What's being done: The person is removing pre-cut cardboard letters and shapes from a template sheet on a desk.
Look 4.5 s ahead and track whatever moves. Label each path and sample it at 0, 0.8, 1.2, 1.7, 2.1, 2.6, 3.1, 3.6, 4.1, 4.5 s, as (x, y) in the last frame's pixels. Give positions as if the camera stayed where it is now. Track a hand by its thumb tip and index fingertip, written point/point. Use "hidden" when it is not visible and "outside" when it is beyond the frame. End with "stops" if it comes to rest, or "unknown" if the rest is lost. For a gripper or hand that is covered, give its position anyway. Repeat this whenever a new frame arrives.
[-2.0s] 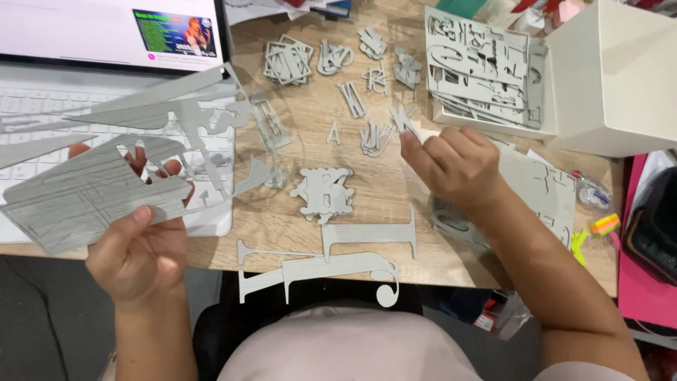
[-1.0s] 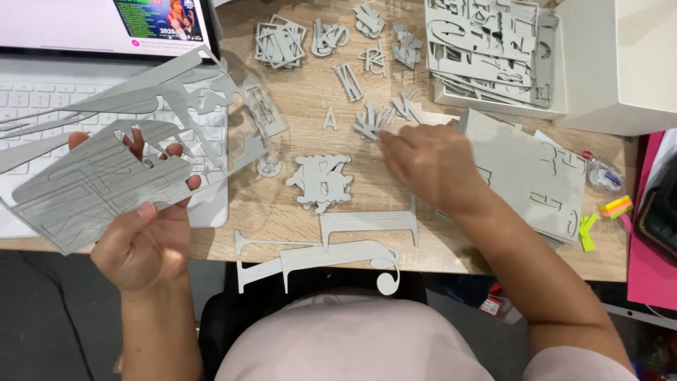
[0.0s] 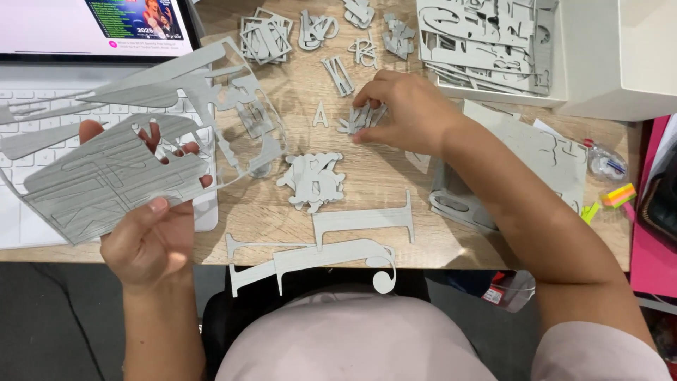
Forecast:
grey pre-cut cardboard template sheet: (143, 145) (146, 148) (146, 149) (148, 151) (146, 152) (148, 149) (147, 153) stops
small cardboard letter K: hidden hidden (337, 118) (319, 120) stops
left hand: (161, 198)/(89, 125) (160, 202)/(95, 126) (159, 202)/(93, 126) (160, 203)/(98, 123) (161, 203)/(98, 127) (160, 202)/(95, 126) (159, 204)/(97, 129) (160, 207)/(101, 131) stops
right hand: (353, 142)/(355, 110) (362, 108)/(364, 103) (358, 126)/(371, 91) (362, 126)/(363, 123) (388, 106)/(372, 105) (380, 144)/(375, 135) (352, 139)/(357, 125) (343, 116)/(343, 105) (373, 82)/(355, 86) (362, 144)/(360, 138)

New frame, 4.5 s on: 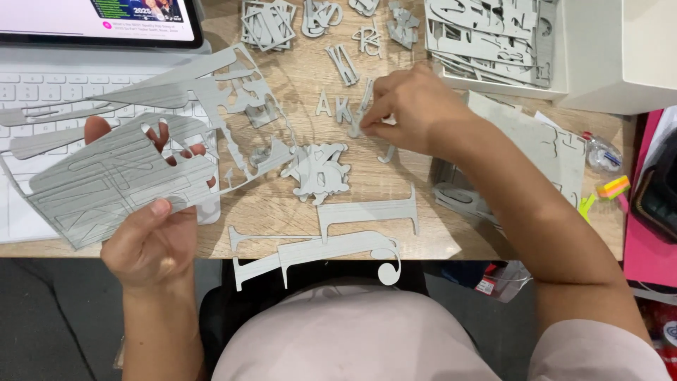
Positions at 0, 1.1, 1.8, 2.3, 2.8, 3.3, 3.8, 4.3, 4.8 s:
small cardboard letter J: (388, 155) (388, 155) (388, 155) (388, 155) (398, 146) (402, 147) (416, 118) (438, 93) (394, 109)
small thick hooked cardboard letter: (357, 127) (336, 116) stops
thin cardboard letter J: (367, 95) (368, 115) (384, 118) stops
right hand: (365, 135)/(363, 129) (379, 105)/(369, 100) (378, 116)/(383, 96) (378, 87)/(365, 77) (387, 160)/(398, 133) (390, 161)/(394, 130) (418, 104)/(408, 95) (436, 72)/(422, 68) (403, 92)/(388, 85)

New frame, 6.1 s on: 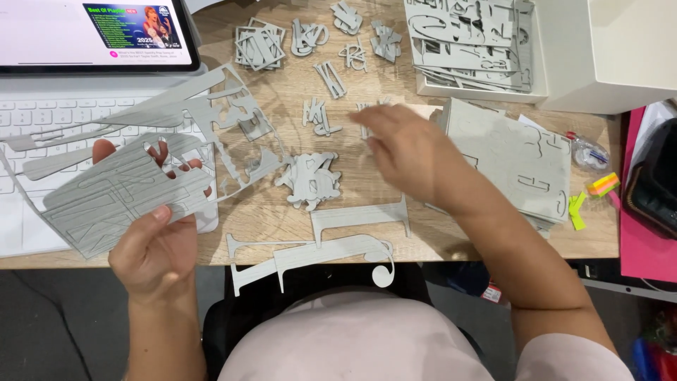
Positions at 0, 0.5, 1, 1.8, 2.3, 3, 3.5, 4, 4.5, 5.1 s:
left hand: (164, 207)/(104, 144) (162, 207)/(108, 145) (163, 205)/(103, 142) (168, 212)/(114, 144) (180, 240)/(147, 187) (163, 207)/(107, 146) stops
right hand: (372, 142)/(354, 118) (435, 80)/(406, 76) (388, 121)/(384, 103) (375, 148)/(392, 151) (423, 123)/(426, 132) (375, 113)/(404, 105) (392, 109)/(383, 100) (382, 124)/(385, 121) (384, 131)/(380, 110) (404, 114)/(401, 91)

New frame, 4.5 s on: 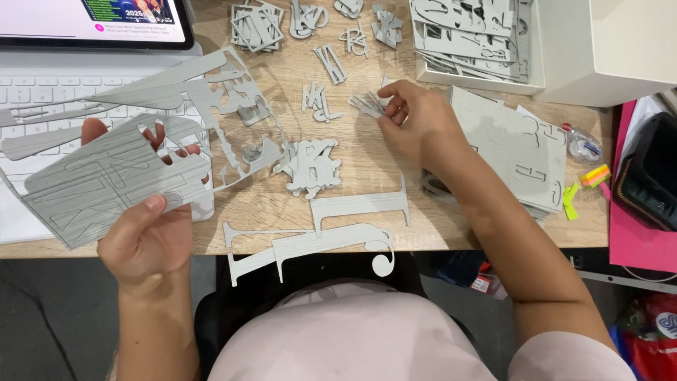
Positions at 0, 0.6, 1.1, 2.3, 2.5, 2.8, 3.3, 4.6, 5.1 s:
grey pre-cut cardboard template sheet: (141, 146) (140, 146) (140, 145) (138, 145) (137, 145) (141, 145) (263, 100) (339, 80) (330, 72)
thin cardboard letter I: (365, 107) (370, 104) (372, 103) (339, 65) (335, 64) stops
left hand: (158, 195)/(96, 127) (157, 194)/(97, 126) (156, 194)/(96, 122) (158, 196)/(105, 124) (162, 195)/(104, 123) (169, 192)/(118, 122) (295, 132)/(265, 54) (334, 44)/(328, 41) (325, 30)/(323, 34)
right hand: (384, 119)/(380, 97) (405, 100)/(402, 77) (384, 122)/(355, 90) (341, 68)/(338, 45) (333, 64)/(328, 42) (320, 69)/(326, 58) (316, 94)/(312, 77) (351, 60)/(372, 71) (349, 64)/(363, 70)

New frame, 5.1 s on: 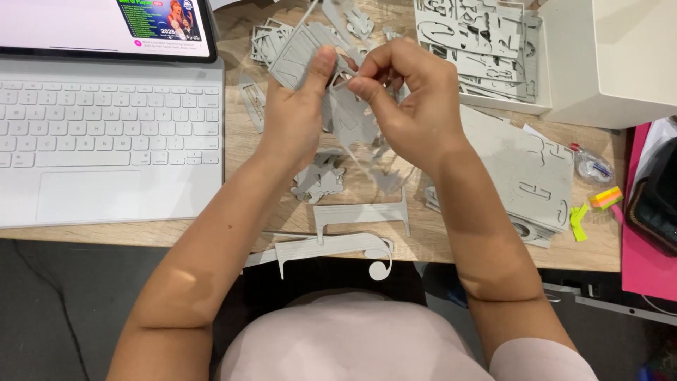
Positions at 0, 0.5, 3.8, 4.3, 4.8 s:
grey pre-cut cardboard template sheet: (333, 85) (351, 82) hidden hidden (242, 30)
left hand: (328, 47)/(330, 52) (362, 90)/(358, 72) unknown
right hand: (350, 78)/(362, 83) (370, 67)/(374, 65) (425, 95)/(444, 84) (421, 123)/(427, 130) (398, 139)/(407, 146)

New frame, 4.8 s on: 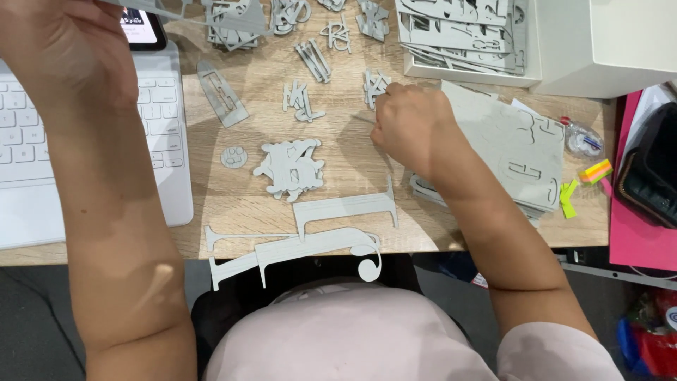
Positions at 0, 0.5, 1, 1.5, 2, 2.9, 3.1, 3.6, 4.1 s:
grey pre-cut cardboard template sheet: (196, 11) (204, 12) outside outside (297, 1) (350, 8) (358, 33) (335, 42) (339, 49)
small square cardboard scrap: (405, 128) (405, 128) (408, 123) (515, 22) hidden hidden hidden hidden hidden
left hand: (83, 4)/(72, 47) (93, 8)/(81, 25) outside outside (275, 19)/outside (331, 76)/(323, 20) (341, 81)/(348, 46) (341, 68)/(336, 42) (350, 83)/(350, 56)
right hand: (383, 125)/(392, 132) (397, 84)/(398, 90) (416, 122)/(415, 121) (509, 23)/(509, 17) (352, 93)/(349, 84) (396, 62)/(389, 69) (418, 59)/(416, 69) (383, 68)/(375, 74) (377, 65)/(373, 74)

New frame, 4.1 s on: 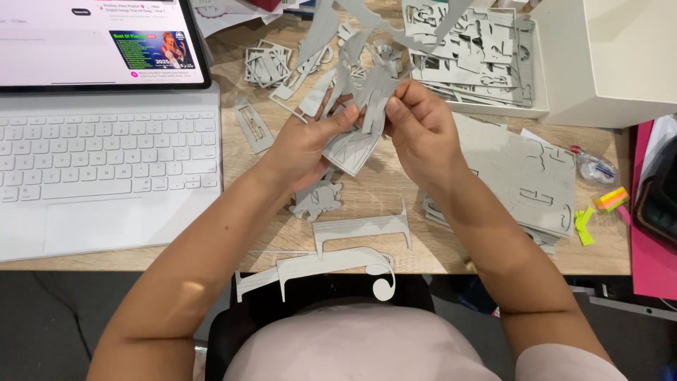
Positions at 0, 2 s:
grey pre-cut cardboard template sheet: (354, 85) (251, 48)
left hand: (364, 113)/(364, 90) (257, 41)/(239, 24)

